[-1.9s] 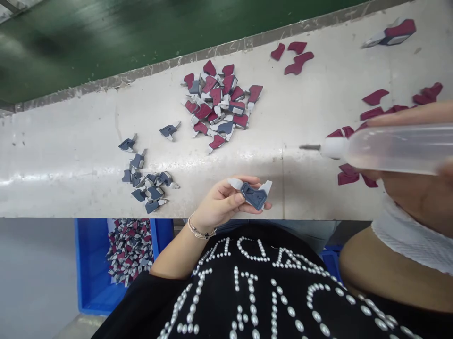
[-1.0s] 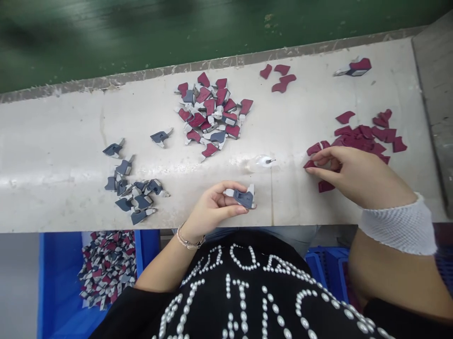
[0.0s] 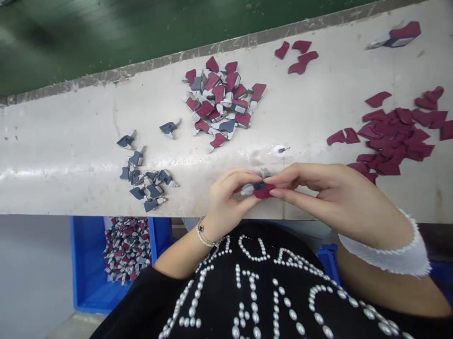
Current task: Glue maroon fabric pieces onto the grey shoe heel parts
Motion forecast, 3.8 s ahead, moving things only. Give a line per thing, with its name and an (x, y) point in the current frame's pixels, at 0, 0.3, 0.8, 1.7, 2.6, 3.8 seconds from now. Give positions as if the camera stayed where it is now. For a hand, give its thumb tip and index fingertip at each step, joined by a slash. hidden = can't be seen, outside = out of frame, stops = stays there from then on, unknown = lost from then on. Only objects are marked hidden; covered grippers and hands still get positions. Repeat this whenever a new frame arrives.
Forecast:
grey shoe heel part: (258, 186) (260, 186) (266, 191) (268, 198) (269, 197) (264, 204)
maroon fabric piece: (264, 192) (267, 189) (269, 195) (270, 205) (271, 204) (268, 209)
left hand: (269, 195)/(265, 181) (269, 197)/(265, 182) (273, 205)/(272, 190) (277, 215)/(273, 198) (278, 212)/(274, 200) (275, 220)/(265, 201)
right hand: (270, 193)/(266, 191) (271, 189)/(271, 189) (276, 188)/(279, 178) (274, 195)/(274, 201) (274, 191)/(272, 201) (274, 204)/(271, 207)

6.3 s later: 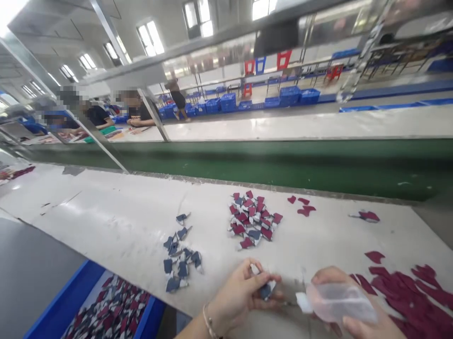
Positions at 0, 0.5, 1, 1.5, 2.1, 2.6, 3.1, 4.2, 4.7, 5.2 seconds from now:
clear plastic glue bottle: (338, 303) (330, 307) (320, 305) (318, 311) (328, 323) (333, 316) (325, 310) (355, 303) (297, 269) (304, 270)
grey shoe heel part: (264, 288) (280, 301) (278, 298) (276, 297) (272, 290) (274, 294) (274, 296) (270, 290) (273, 287) (277, 286)
left hand: (269, 270)/(259, 269) (298, 338)/(281, 297) (298, 334)/(284, 299) (297, 331)/(285, 294) (286, 322)/(277, 285) (288, 325)/(280, 287) (288, 334)/(282, 284) (278, 325)/(273, 274) (283, 326)/(269, 284) (280, 305)/(277, 284)
right hand: (332, 302)/(316, 283) (309, 308)/(327, 313) (299, 306)/(314, 311) (299, 322)/(309, 308) (308, 335)/(314, 317) (312, 323)/(321, 313) (304, 317)/(314, 307) (347, 320)/(351, 293) (289, 275)/(289, 258) outside/(366, 324)

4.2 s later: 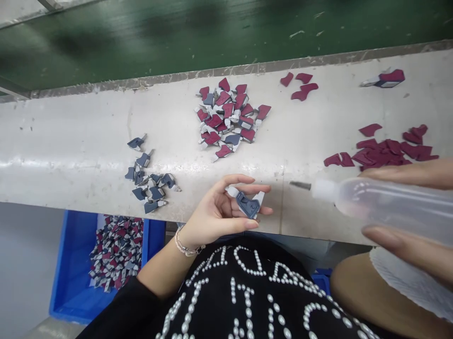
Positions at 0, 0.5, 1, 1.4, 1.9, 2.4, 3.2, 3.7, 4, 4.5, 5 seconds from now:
clear plastic glue bottle: (393, 205) (281, 168) (291, 167) stops
grey shoe heel part: (248, 204) (250, 201) (254, 194) (257, 197) (259, 196) (261, 192) (264, 191) stops
maroon fabric piece: hidden hidden (343, 199) (338, 198) (284, 206) (279, 206) (268, 196) (268, 194) stops
left hand: (255, 226)/(253, 183) (260, 224)/(247, 194) (258, 205)/(256, 188) (263, 209)/(255, 195) (268, 210)/(257, 193) (263, 204)/(258, 191) (267, 203)/(264, 191) (272, 207)/(264, 190) (268, 204)/(265, 189) (269, 205)/(266, 192) (265, 204)/(265, 189)
right hand: (354, 219)/(364, 183) (270, 175)/(272, 158) (331, 202)/(332, 191) (339, 196)/(338, 203) (289, 221)/(277, 217) (282, 206)/(272, 201) (272, 193)/(279, 199) (275, 192)/(278, 195) (279, 192)/(278, 196) (276, 191)/(278, 195) (274, 189)/(272, 191)

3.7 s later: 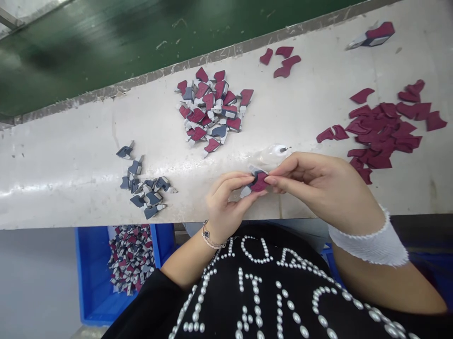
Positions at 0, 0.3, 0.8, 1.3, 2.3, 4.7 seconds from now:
maroon fabric piece: (260, 182) (259, 180) (259, 181) (258, 181) (259, 195) hidden
left hand: (266, 194)/(255, 179) (262, 192)/(255, 177) (263, 193)/(256, 180) (259, 192)/(255, 178) (265, 203)/(262, 191) (166, 180)/(160, 168)
right hand: (265, 179)/(270, 182) (268, 179)/(269, 183) (266, 178)/(269, 181) (263, 176)/(263, 179) (260, 183)/(258, 189) unknown

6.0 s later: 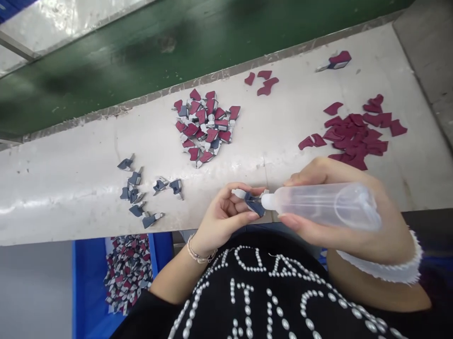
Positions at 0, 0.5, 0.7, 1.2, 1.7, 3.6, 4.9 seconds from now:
clear plastic glue bottle: (322, 204) (316, 200) (323, 199) (316, 204) (303, 208) (310, 216) hidden
left hand: (258, 215)/(251, 193) (259, 210)/(252, 189) (256, 207)/(248, 187) (260, 215)/(254, 192) (255, 217)/(251, 193) (249, 209)/(244, 186) (248, 212)/(245, 186)
right hand: (273, 212)/(297, 200) (274, 216)/(298, 201) (274, 214)/(306, 199) (273, 212)/(288, 198) (266, 212)/(276, 199) (267, 219)/(285, 210) unknown

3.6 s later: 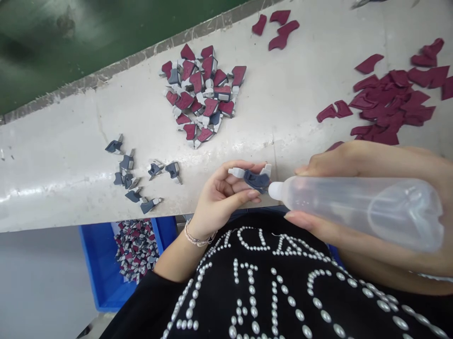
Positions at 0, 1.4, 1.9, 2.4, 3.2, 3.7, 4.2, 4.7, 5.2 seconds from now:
clear plastic glue bottle: (360, 207) hidden hidden (392, 147) (264, 135) stops
grey shoe heel part: (256, 180) (255, 181) (252, 179) (239, 178) (230, 173) (233, 178) (237, 184) (248, 175) (250, 171)
maroon fabric piece: hidden hidden hidden hidden (334, 108) (313, 116) (281, 170) (263, 189) (253, 179)
left hand: (258, 193)/(252, 167) (257, 197)/(254, 166) (255, 193)/(248, 166) (243, 190)/(231, 169) (239, 180)/(223, 171) unknown

